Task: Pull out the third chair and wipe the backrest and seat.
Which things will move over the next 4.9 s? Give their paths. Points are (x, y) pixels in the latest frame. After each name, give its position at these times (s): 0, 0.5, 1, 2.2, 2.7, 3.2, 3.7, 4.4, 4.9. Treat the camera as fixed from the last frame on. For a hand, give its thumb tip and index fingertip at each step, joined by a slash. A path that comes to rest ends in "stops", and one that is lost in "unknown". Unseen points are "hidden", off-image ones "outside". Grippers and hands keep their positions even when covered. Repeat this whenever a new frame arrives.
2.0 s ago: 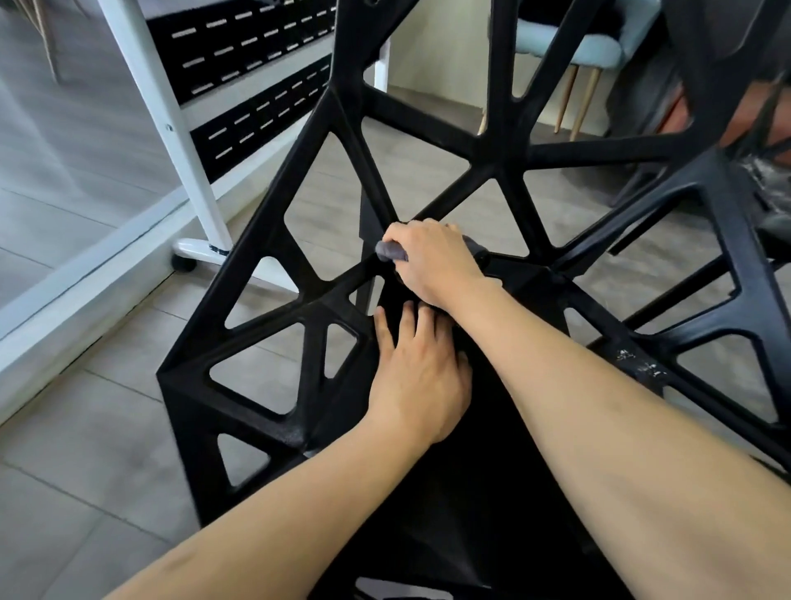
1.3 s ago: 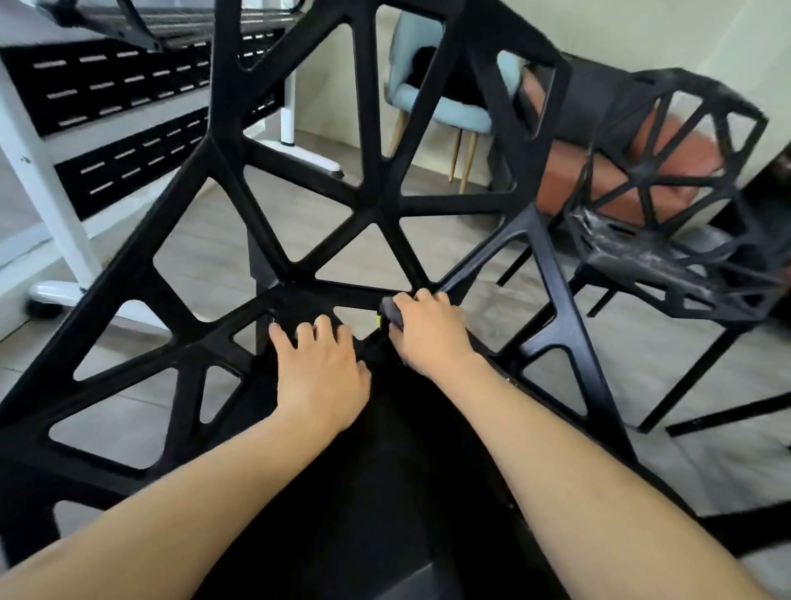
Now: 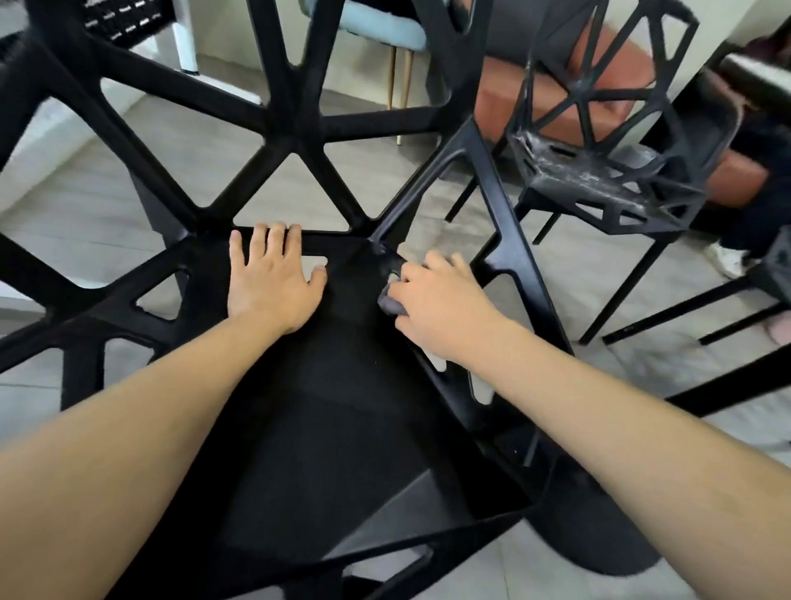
gray cleaning cloth: (402, 297) (370, 255) (373, 389) (420, 429) (314, 571) (342, 555) (318, 536) (373, 475) (153, 479)
left hand: (318, 262)/(288, 225) (317, 263)/(290, 225) (305, 264)/(291, 230) (298, 378)/(291, 334) (161, 455)/(186, 410) (145, 466)/(189, 427) outside outside outside
right hand: (400, 307)/(401, 299) (365, 259)/(377, 252) (374, 410)/(372, 394) (423, 442)/(408, 407) outside/(310, 533) (334, 594)/(343, 517) (311, 580)/(327, 506) (375, 472)/(381, 456) (142, 492)/(151, 450)

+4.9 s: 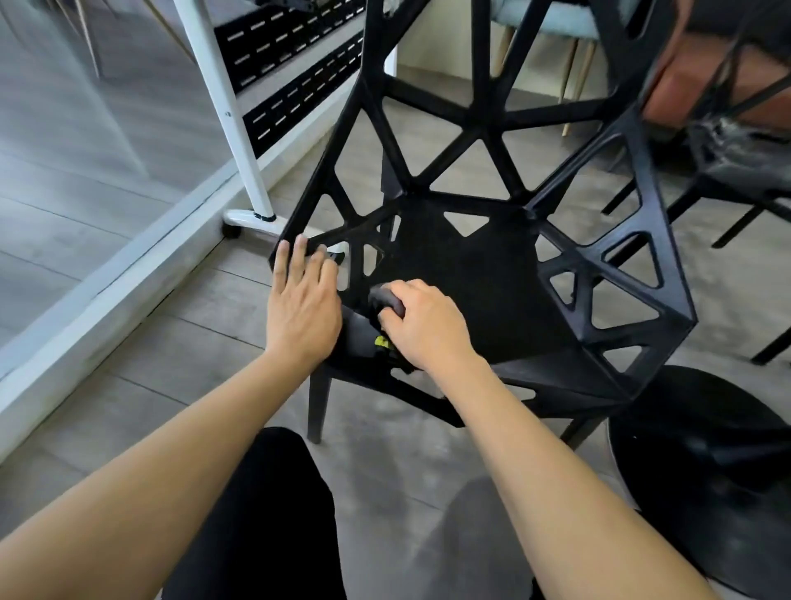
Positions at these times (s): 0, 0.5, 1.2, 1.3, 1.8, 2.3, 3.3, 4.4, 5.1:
gray cleaning cloth: (389, 308) (425, 311) (409, 206) (387, 222) (394, 230) (504, 275) (533, 220) (492, 281) (589, 319)
left hand: (323, 293)/(324, 275) (369, 273)/(361, 251) (368, 277)/(363, 261) (366, 276)/(361, 262) (361, 269)/(361, 267) (360, 266)/(355, 264) (466, 250)/(463, 225) (465, 253)/(459, 231) (466, 252)/(461, 231)
right hand: (387, 310)/(388, 296) (419, 317)/(409, 295) (406, 205)/(410, 200) (386, 226)/(386, 214) (391, 234)/(387, 221) (501, 278)/(505, 264) (513, 222)/(520, 204) (487, 287)/(481, 280) (585, 328)/(583, 312)

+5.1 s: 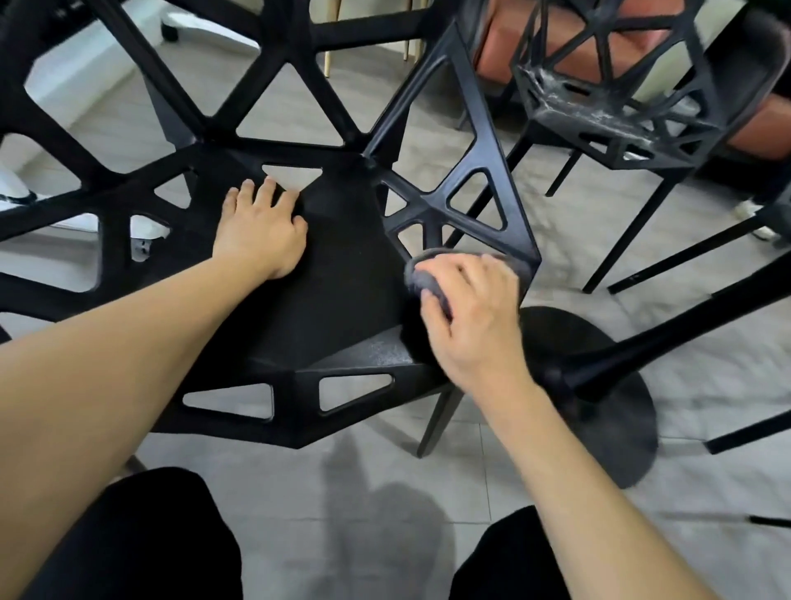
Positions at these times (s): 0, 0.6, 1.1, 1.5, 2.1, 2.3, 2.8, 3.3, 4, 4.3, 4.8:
gray cleaning cloth: (439, 280) (487, 254) (497, 176) (452, 21) (444, 39) (405, 113) (382, 163) (427, 183) (367, 215) outside (291, 62)
left hand: (295, 216)/(288, 190) (348, 222)/(347, 198) (363, 228)/(361, 190) (368, 223)/(369, 190) (370, 223)/(371, 186) (369, 224)/(369, 189) (364, 221)/(366, 189) (357, 221)/(344, 188) (240, 142)/(222, 99) (238, 141)/(216, 94) (238, 142)/(221, 100)
right hand: (435, 292)/(431, 272) (491, 264)/(495, 237) (481, 185)/(505, 132) (439, 26)/(468, 6) (433, 36)/(438, 21) (369, 134)/(371, 127) (366, 172)/(380, 166) (413, 184)/(430, 180) (369, 244)/(346, 197) (324, 18)/outside (308, 90)/(277, 58)

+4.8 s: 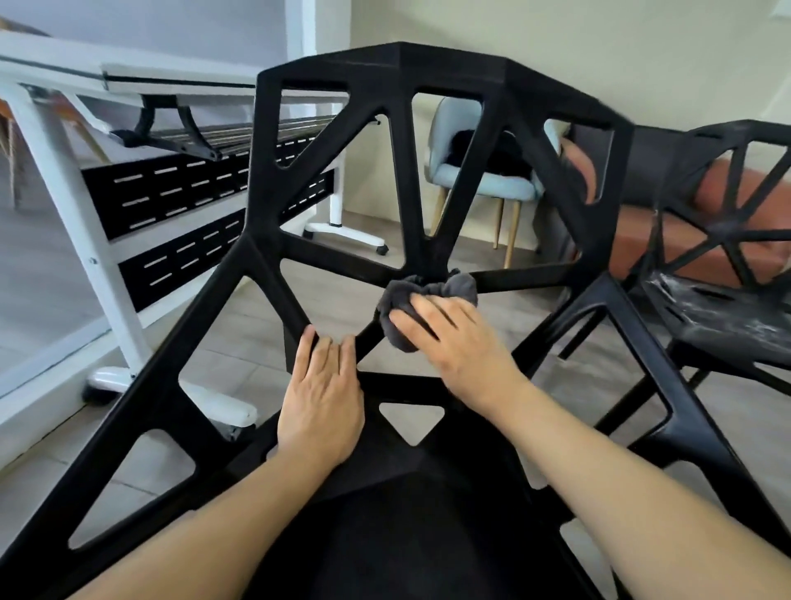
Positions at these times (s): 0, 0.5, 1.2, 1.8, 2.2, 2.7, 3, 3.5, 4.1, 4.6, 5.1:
gray cleaning cloth: (420, 308) (455, 227) (328, 245) (454, 295) (433, 368) (386, 406) (417, 432) (496, 401) (335, 379) (312, 400) (299, 546)
left hand: (353, 382)/(344, 338) (353, 379)/(344, 334) (351, 380)/(343, 334) (349, 382)/(343, 342) (345, 385)/(342, 337) (316, 395)/(328, 342) (259, 516)/(269, 460) (327, 499)/(321, 435) (326, 502)/(314, 448) (316, 499)/(305, 455) (139, 597)/(159, 561)
right hand: (434, 333)/(408, 304) (465, 262)/(464, 220) (350, 275)/(323, 237) (466, 335)/(449, 290) (433, 391)/(437, 365) (371, 424)/(374, 398) (417, 460)/(421, 420) (490, 411)/(499, 387) (338, 387)/(347, 381) (308, 414)/(302, 396) (296, 579)/(277, 531)

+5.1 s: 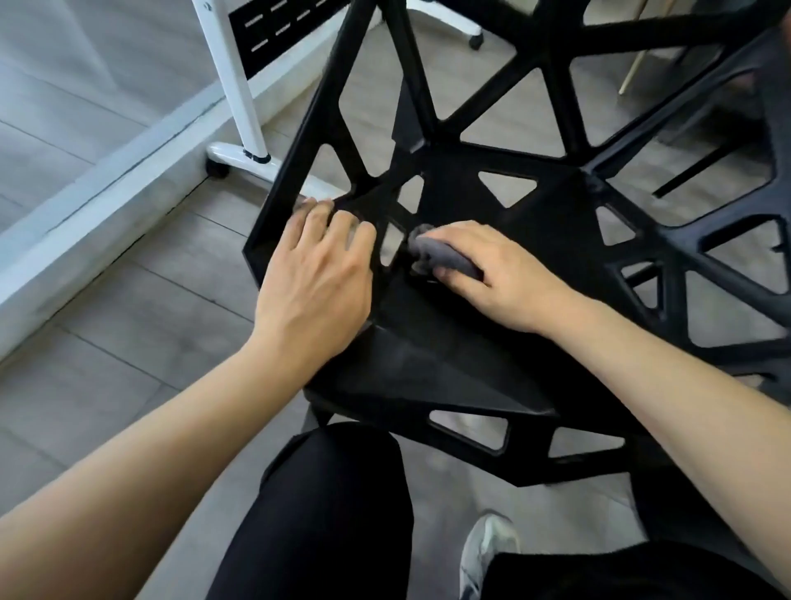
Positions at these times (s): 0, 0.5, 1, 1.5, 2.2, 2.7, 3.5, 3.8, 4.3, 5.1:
gray cleaning cloth: (441, 254) (413, 276) (401, 236) (494, 294) (451, 350) (715, 421) (583, 200) (641, 330) (740, 342) (742, 533)
left hand: (353, 250)/(353, 240) (331, 246)/(346, 232) (337, 299)/(345, 248) (326, 312)/(353, 256) (323, 318)/(353, 258) (484, 360)/(488, 309) (571, 370)/(548, 297) (576, 363)/(551, 292) (574, 375)/(552, 301) (580, 376)/(553, 304)
right hand: (439, 271)/(424, 243) (397, 304)/(394, 259) (379, 250)/(390, 214) (466, 301)/(487, 275) (405, 377)/(433, 324) (687, 443)/(728, 401) (561, 224)/(570, 188) (618, 357)/(621, 306) (709, 369)/(713, 316) (741, 552)/(775, 513)

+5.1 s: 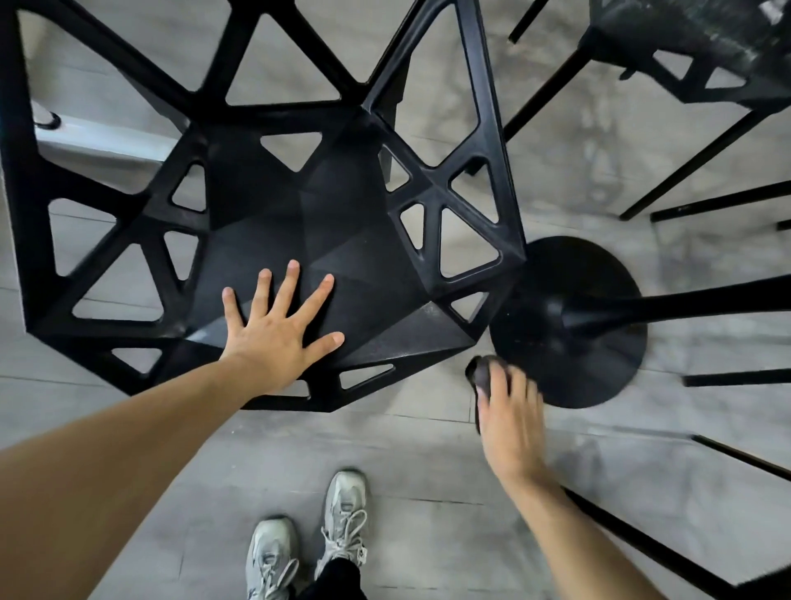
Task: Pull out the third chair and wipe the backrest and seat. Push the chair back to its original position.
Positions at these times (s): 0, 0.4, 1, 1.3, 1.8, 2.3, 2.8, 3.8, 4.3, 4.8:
gray cleaning cloth: (487, 379) (454, 245) (427, 281) (252, 334) (396, 327) (182, 342) (136, 320) hidden hidden hidden
left hand: (339, 334)/(325, 274) (338, 337)/(323, 273) (250, 380)/(234, 311) (123, 395)/(136, 337) (122, 397)/(124, 328) (68, 408)/(54, 335) outside/(4, 352) unknown
right hand: (487, 389)/(504, 362) (436, 256)/(457, 222) (404, 289)/(420, 262) (224, 357)/(230, 319) (384, 351)/(397, 312) (168, 379)/(160, 318) (146, 371)/(113, 301) unknown

